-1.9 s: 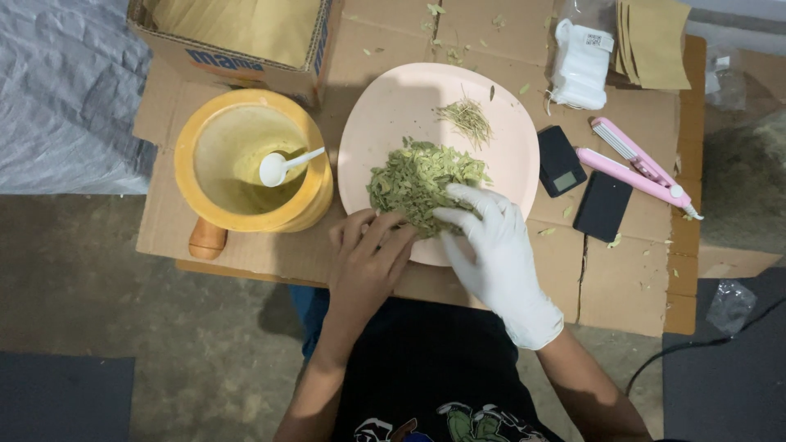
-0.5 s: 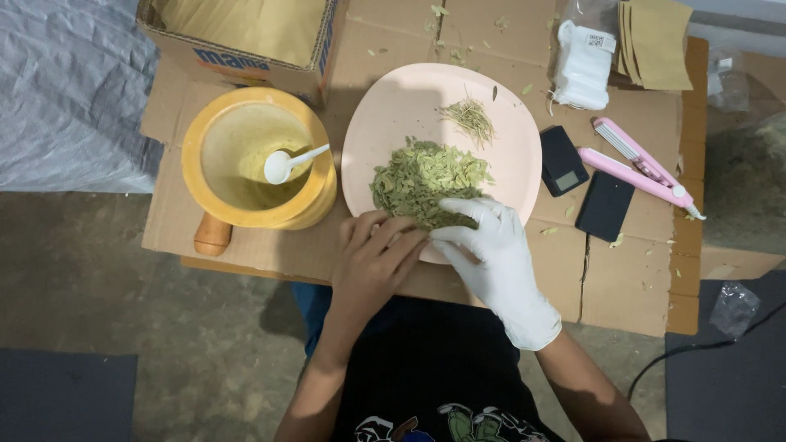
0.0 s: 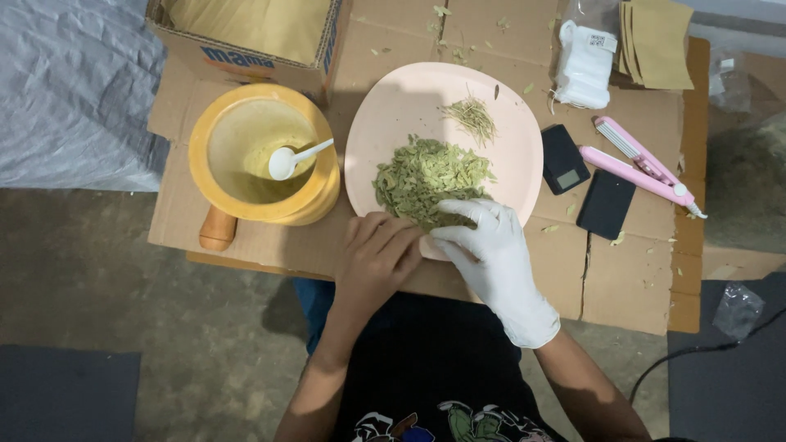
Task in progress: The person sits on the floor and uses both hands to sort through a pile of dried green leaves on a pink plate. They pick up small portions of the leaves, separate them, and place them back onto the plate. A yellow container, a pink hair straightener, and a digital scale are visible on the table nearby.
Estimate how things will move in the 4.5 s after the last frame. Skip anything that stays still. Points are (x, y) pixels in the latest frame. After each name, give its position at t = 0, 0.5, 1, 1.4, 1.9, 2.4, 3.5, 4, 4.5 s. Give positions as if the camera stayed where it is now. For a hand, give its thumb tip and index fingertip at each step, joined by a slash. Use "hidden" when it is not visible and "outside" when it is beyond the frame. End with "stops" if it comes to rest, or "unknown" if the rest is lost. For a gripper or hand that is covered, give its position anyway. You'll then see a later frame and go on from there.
pile of dried green leaves: (429, 182) (433, 190) (440, 203) (440, 203) (440, 203) (445, 195) (438, 181) (439, 176) (446, 175)
left hand: (424, 233)/(424, 232) (418, 233)/(416, 230) (424, 246)/(425, 217) (396, 252)/(418, 241) (432, 244)/(430, 206) (442, 267)/(430, 208) (466, 261)/(448, 207) (461, 248)/(444, 212) (455, 233)/(441, 206)
right hand: (439, 235)/(435, 231) (457, 241)/(455, 239) (493, 124)/(489, 126) (487, 92)/(498, 100) (524, 161)/(495, 165) (480, 216)/(483, 194) (456, 220)/(458, 196) (484, 194)/(474, 189) (494, 186)/(487, 182)

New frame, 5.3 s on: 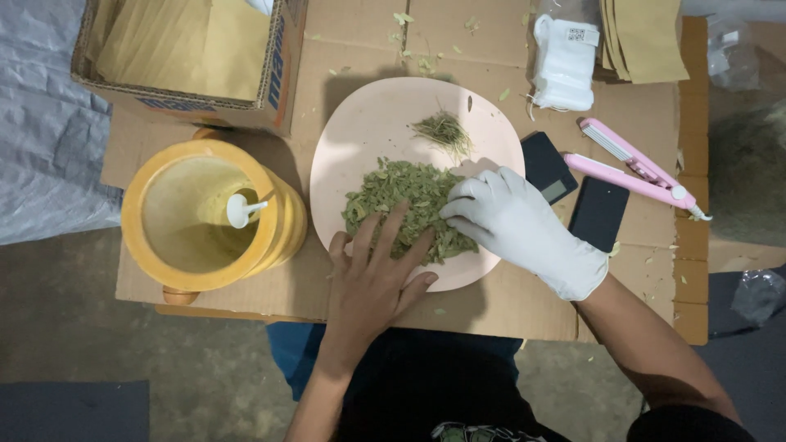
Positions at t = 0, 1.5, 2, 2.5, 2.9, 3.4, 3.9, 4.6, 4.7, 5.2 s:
pile of dried green leaves: (407, 207) (396, 203) (397, 204) (397, 203) (387, 211) (398, 221) stops
left hand: (442, 275)/(430, 236) (409, 250)/(406, 254) (403, 255)/(405, 257) (411, 257)/(405, 257) (399, 257)/(399, 254) (391, 260)/(383, 249) (371, 252)/(367, 244) (412, 258)/(401, 218) (412, 254)/(401, 222) (407, 253)/(392, 228)
right hand: (443, 220)/(454, 214) (416, 254)/(423, 248) (419, 248)/(418, 242) (417, 257)/(421, 250) (417, 245)/(420, 243) (465, 134)/(481, 130) (469, 127)/(476, 126) (412, 200)/(420, 192) (410, 205)/(414, 193) (404, 207)/(413, 200)

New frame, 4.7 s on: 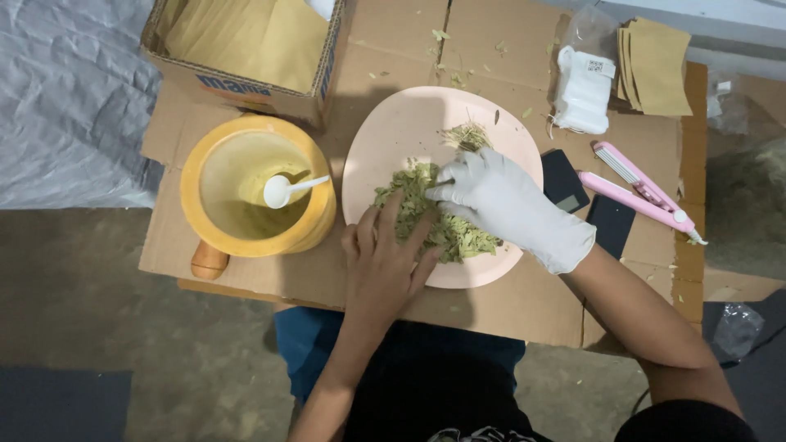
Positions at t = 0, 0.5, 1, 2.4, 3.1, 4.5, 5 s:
pile of dried green leaves: (434, 211) (438, 211) (437, 209) (445, 210) (461, 211) (436, 205) (430, 208)
left hand: (443, 248)/(431, 218) (438, 246)/(422, 223) (453, 249)/(433, 221) (418, 245)/(417, 227) (465, 232)/(462, 209) (472, 247)/(475, 241) (441, 240)/(432, 232)
right hand: (437, 205)/(442, 195) (434, 204)/(443, 199) (445, 216)/(451, 199) (469, 215)/(471, 201) (497, 198)/(512, 184) (499, 237)/(509, 231) (455, 246)/(467, 213)

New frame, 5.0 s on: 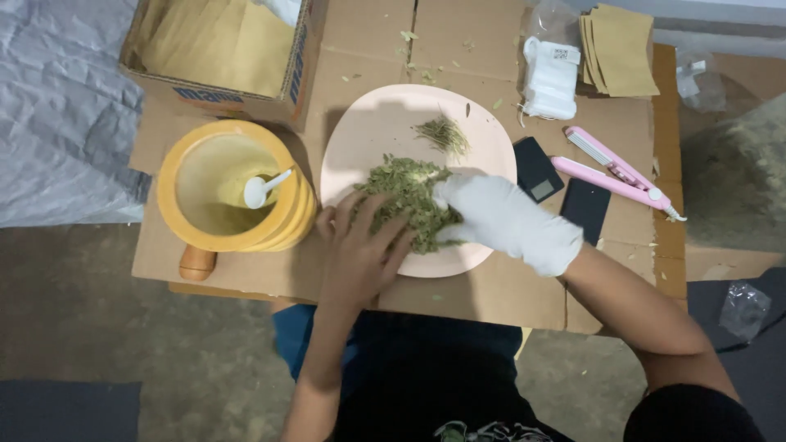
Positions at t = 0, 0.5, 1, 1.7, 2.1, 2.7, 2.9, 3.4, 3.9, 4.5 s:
left hand: (415, 229)/(407, 222) (411, 238)/(405, 229) (406, 233)/(400, 227) (415, 235)/(403, 227) (421, 246)/(417, 223) (433, 261)/(427, 232) (438, 271)/(437, 233) (441, 264)/(435, 231) stops
right hand: (434, 236)/(445, 204) (419, 242)/(422, 206) (435, 216)/(432, 195) (448, 199)/(436, 192) (452, 199)/(431, 191) (455, 236)/(460, 219) (448, 248)/(462, 226) (448, 244)/(464, 232) (457, 238)/(473, 229) (452, 239)/(469, 232)

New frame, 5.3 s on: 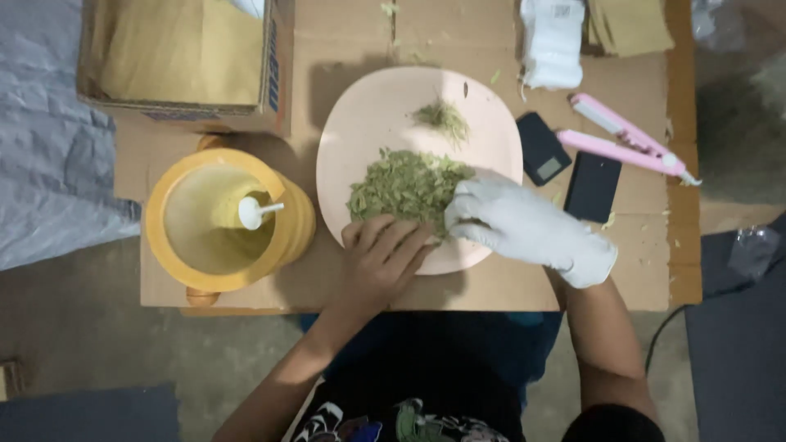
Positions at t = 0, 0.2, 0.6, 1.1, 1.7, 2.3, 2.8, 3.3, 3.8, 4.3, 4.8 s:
left hand: (433, 243)/(434, 224) (432, 240)/(428, 228) (427, 238)/(428, 232) (417, 231)/(419, 224) (416, 233)/(419, 225) (418, 233)/(415, 225) (410, 233)/(414, 229) (402, 228)/(404, 228) (415, 236)/(410, 219) (410, 238)/(412, 238) (412, 234)/(411, 234)
right hand: (448, 229)/(454, 211) (436, 236)/(449, 220) (437, 237)/(446, 220) (437, 221)/(448, 208) (425, 221)/(435, 210) (426, 224)/(433, 210) (423, 220)/(429, 206) (424, 215)/(426, 207) (424, 220)/(427, 220) (415, 229)/(415, 224) (462, 167)/(458, 171)

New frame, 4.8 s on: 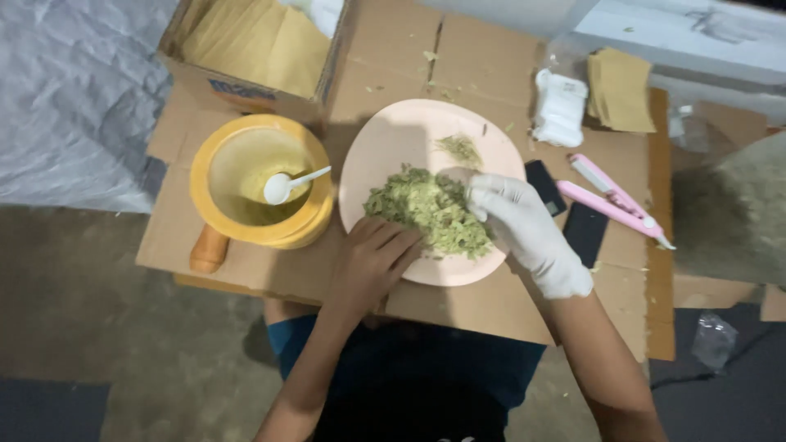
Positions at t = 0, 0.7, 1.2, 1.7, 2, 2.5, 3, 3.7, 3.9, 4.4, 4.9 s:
left hand: (423, 240)/(421, 239) (424, 242)/(423, 231) (425, 242)/(425, 227) (424, 239)/(420, 226) (425, 240)/(423, 225) (424, 237)/(423, 224) (442, 256)/(440, 233) (441, 253)/(431, 229) stops
right hand: (472, 193)/(468, 198) (477, 147)/(484, 146) (490, 161)/(485, 155) (455, 228)/(449, 200) (448, 212)/(436, 203) (473, 203)/(456, 201) (447, 215)/(437, 198) (465, 207)/(458, 199) (469, 208)/(468, 195) (461, 209)/(466, 204) (476, 212)/(470, 196)

